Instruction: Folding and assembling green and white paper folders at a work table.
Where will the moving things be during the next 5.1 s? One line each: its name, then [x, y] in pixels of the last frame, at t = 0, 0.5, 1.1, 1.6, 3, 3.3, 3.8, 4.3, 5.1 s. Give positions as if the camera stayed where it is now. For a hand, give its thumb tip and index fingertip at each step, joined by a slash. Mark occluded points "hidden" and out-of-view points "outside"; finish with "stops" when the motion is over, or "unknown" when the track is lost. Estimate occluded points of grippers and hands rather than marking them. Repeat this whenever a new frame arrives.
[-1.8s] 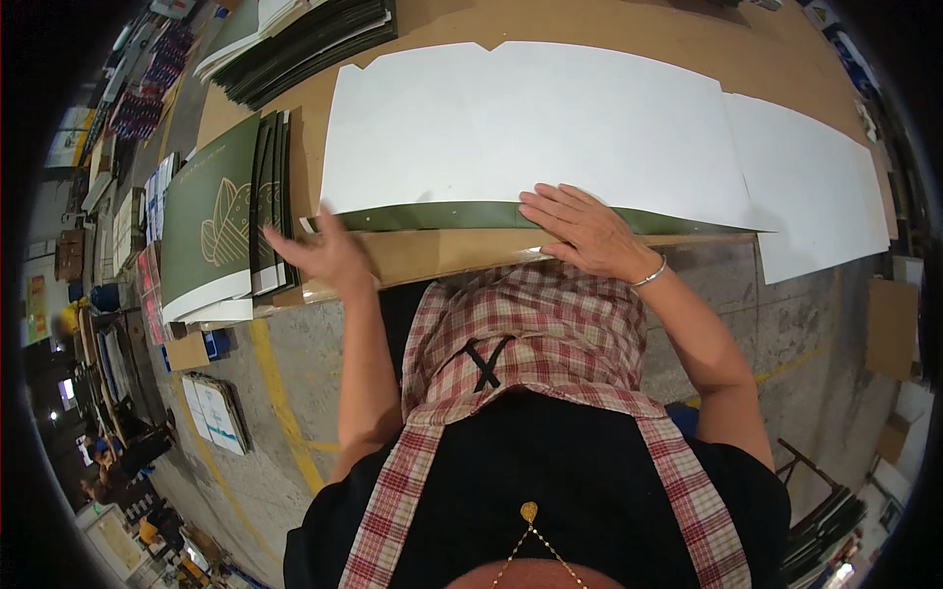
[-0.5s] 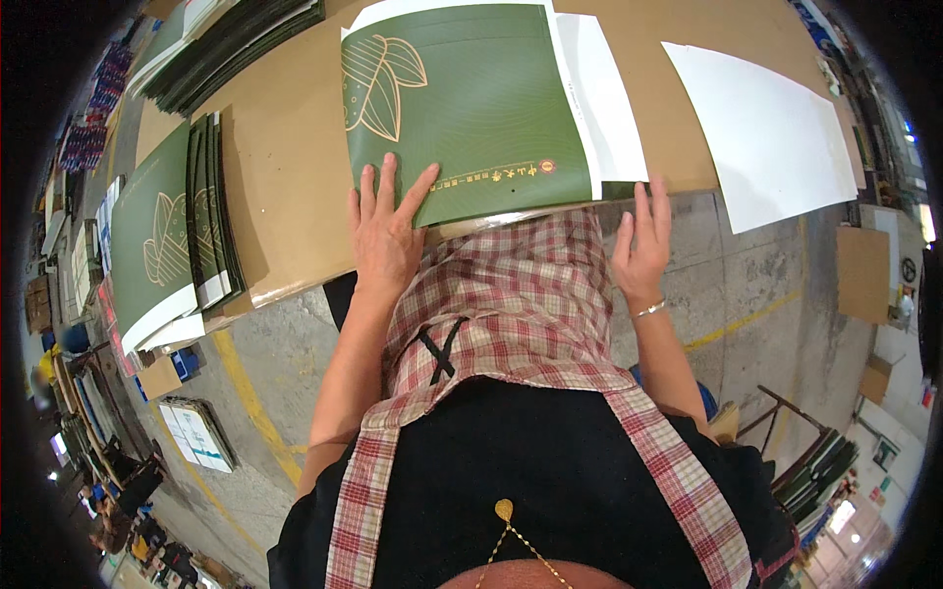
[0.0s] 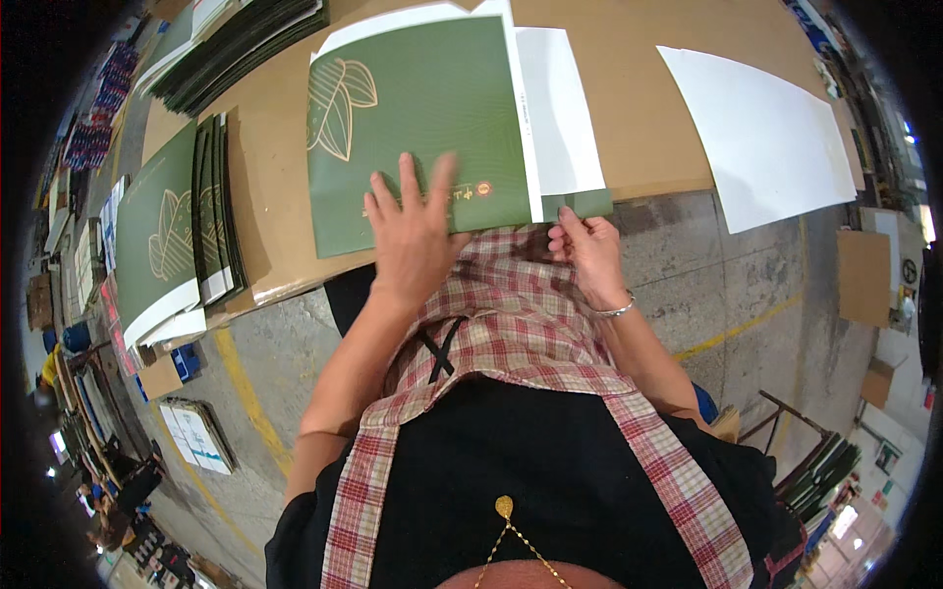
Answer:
green and white paper folder sheet: [439, 130] [412, 137] [389, 137] [389, 147] [386, 152] [394, 147] [390, 149] [400, 153] [409, 159]
left hand: [443, 227]/[459, 166] [465, 213]/[488, 155] [452, 191]/[495, 155] [458, 194]/[498, 158] [503, 198]/[466, 146] unknown
right hand: [571, 206]/[565, 217] [556, 214]/[564, 167] [532, 207]/[520, 171] [529, 205]/[513, 182] [495, 143]/[491, 91] [484, 111]/[486, 63] [479, 81]/[490, 45] [475, 86]/[486, 51] [474, 73]/[478, 44]

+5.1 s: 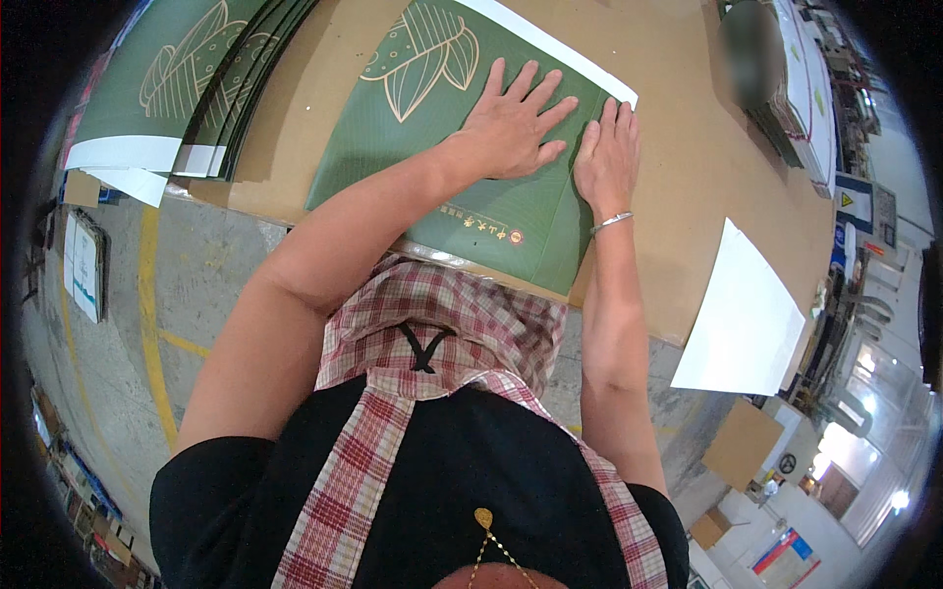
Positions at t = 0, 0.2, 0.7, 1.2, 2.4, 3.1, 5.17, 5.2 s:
green and white paper folder sheet: [471, 144] [471, 146] [473, 144] [475, 127] [523, 125] hidden [419, 193] [419, 193]
green and white paper folder sheet: [737, 317] [737, 317] [737, 317] [737, 317] [768, 314] [556, 130] [546, 145] [542, 141]
left hand: [558, 142]/[572, 98] [564, 143]/[580, 101] [552, 131]/[571, 97] [556, 109]/[567, 82] [477, 138]/[466, 64] [436, 36]/[437, 15] [302, 69]/[240, 68] [302, 77]/[250, 74]
right hand: [591, 122]/[612, 100] [600, 104]/[620, 84] [533, 198]/[566, 155] [594, 128]/[608, 93] [724, 341]/[732, 319] [472, 274]/[508, 181] [513, 246]/[504, 211] [513, 247]/[505, 211]

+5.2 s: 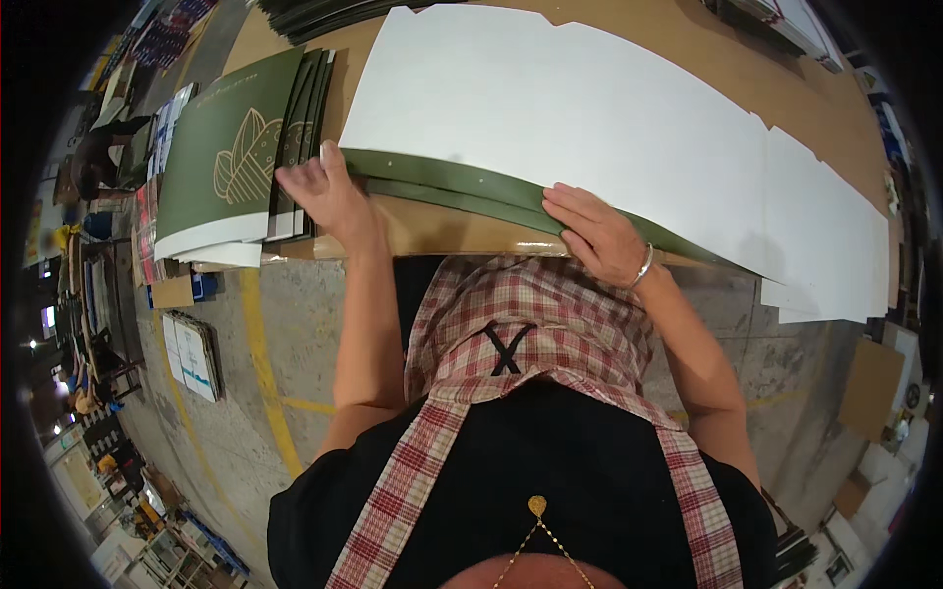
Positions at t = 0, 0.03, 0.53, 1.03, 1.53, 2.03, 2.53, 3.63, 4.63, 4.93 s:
green and white paper folder sheet: [553, 133] [548, 131] [543, 134] [514, 149] [548, 148] [563, 153] [552, 157] [487, 169] [482, 178] [478, 174]
left hand: [335, 148]/[286, 161] [338, 153]/[297, 164] [401, 198]/[373, 186] [421, 231]/[409, 230] [473, 233]/[472, 191] [482, 246]/[518, 198] [523, 245]/[560, 199] [547, 218]/[595, 194] [551, 229]/[592, 199] [598, 241]/[580, 185]
right hand: [568, 232]/[546, 203] [569, 233]/[547, 203] [578, 247]/[558, 211] [549, 270]/[527, 237] [477, 284]/[463, 258] [656, 259]/[653, 265] [620, 240]/[614, 262] [610, 251]/[615, 221] [607, 254]/[602, 228] [608, 255]/[600, 226]

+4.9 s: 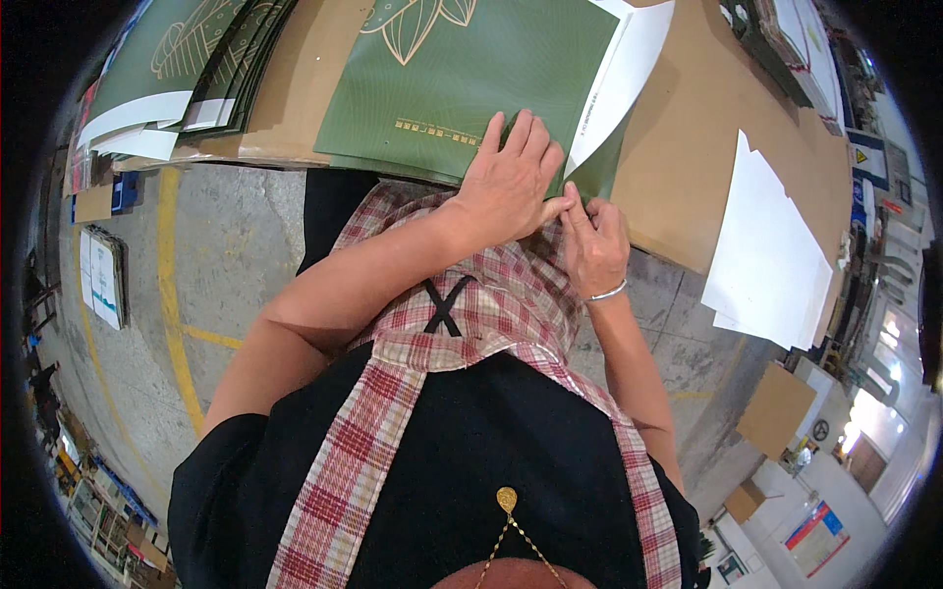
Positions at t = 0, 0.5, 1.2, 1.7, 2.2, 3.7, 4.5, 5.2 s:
green and white paper folder sheet: [474, 81] [471, 84] [474, 91] [477, 93] [478, 88] [487, 87] [522, 86] [543, 85]
green and white paper folder sheet: [766, 253] [766, 253] [766, 253] [766, 253] [766, 253] [766, 253] [766, 253] [791, 285]
right hand: [564, 218]/[566, 186] [583, 141]/[620, 99] [587, 118]/[610, 79] [596, 79]/[623, 45] [595, 84]/[619, 53] [541, 155]/[573, 111] [594, 172]/[640, 158] [731, 252]/[739, 243]

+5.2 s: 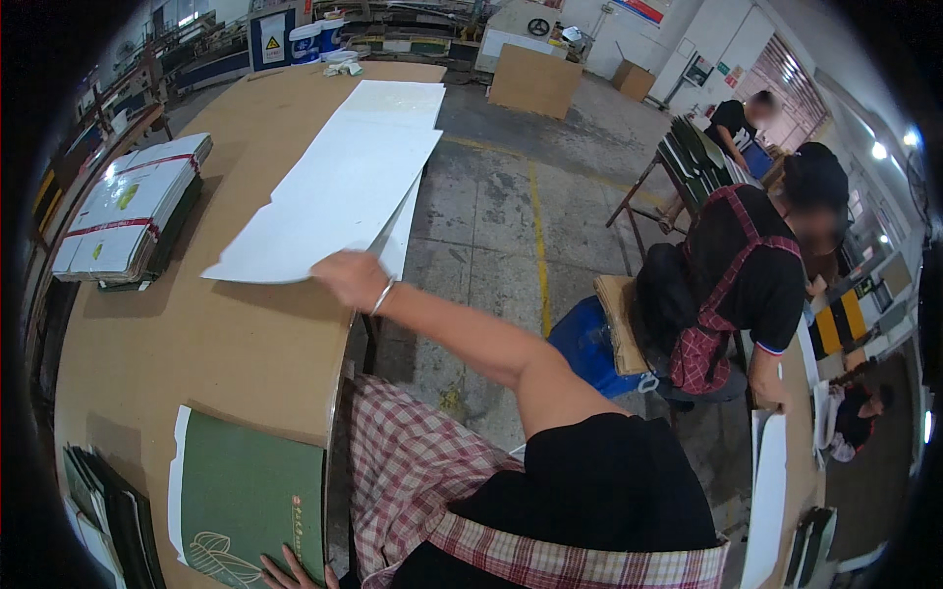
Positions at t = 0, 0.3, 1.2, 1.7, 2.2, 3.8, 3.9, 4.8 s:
green and white paper folder sheet: [250, 498] outside stops
green and white paper folder sheet: [339, 191] [256, 391] [259, 516] [246, 507] [243, 534] [243, 507] [246, 506] [253, 503]
left hand: [332, 568]/[285, 548] [337, 572]/[299, 563] [349, 572]/[323, 567] [312, 549]/[294, 559] outside [324, 552]/[278, 533] [324, 552]/[278, 533] unknown
right hand: [323, 291]/[312, 285] [329, 567]/[256, 555] [345, 493]/[328, 497] [322, 499]/[310, 508] [333, 501]/[311, 517] [317, 450]/[331, 446] [325, 467]/[333, 459] [323, 416]/[333, 421]

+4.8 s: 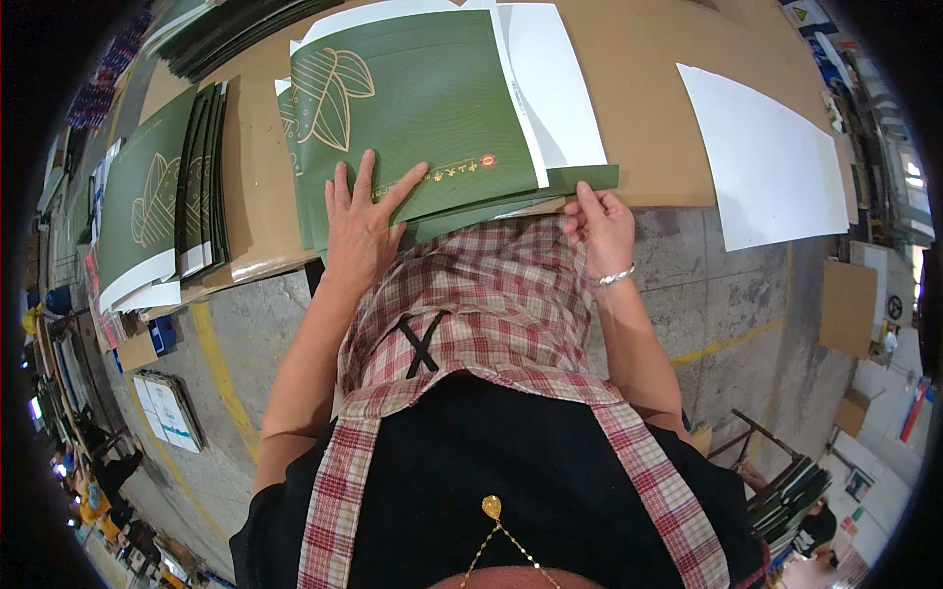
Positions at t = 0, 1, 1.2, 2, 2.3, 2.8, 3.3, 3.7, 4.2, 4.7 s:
green and white paper folder sheet: [427, 115] [392, 121] [390, 120] [392, 125] [393, 125] [390, 124] [397, 127] [394, 127] [396, 127] [410, 131]
right hand: [582, 187]/[577, 199] [534, 199]/[534, 158] [530, 200]/[527, 161] [525, 202]/[514, 160] [525, 204]/[512, 161] [517, 128]/[517, 77] [509, 125]/[507, 79] [499, 83]/[498, 39] unknown

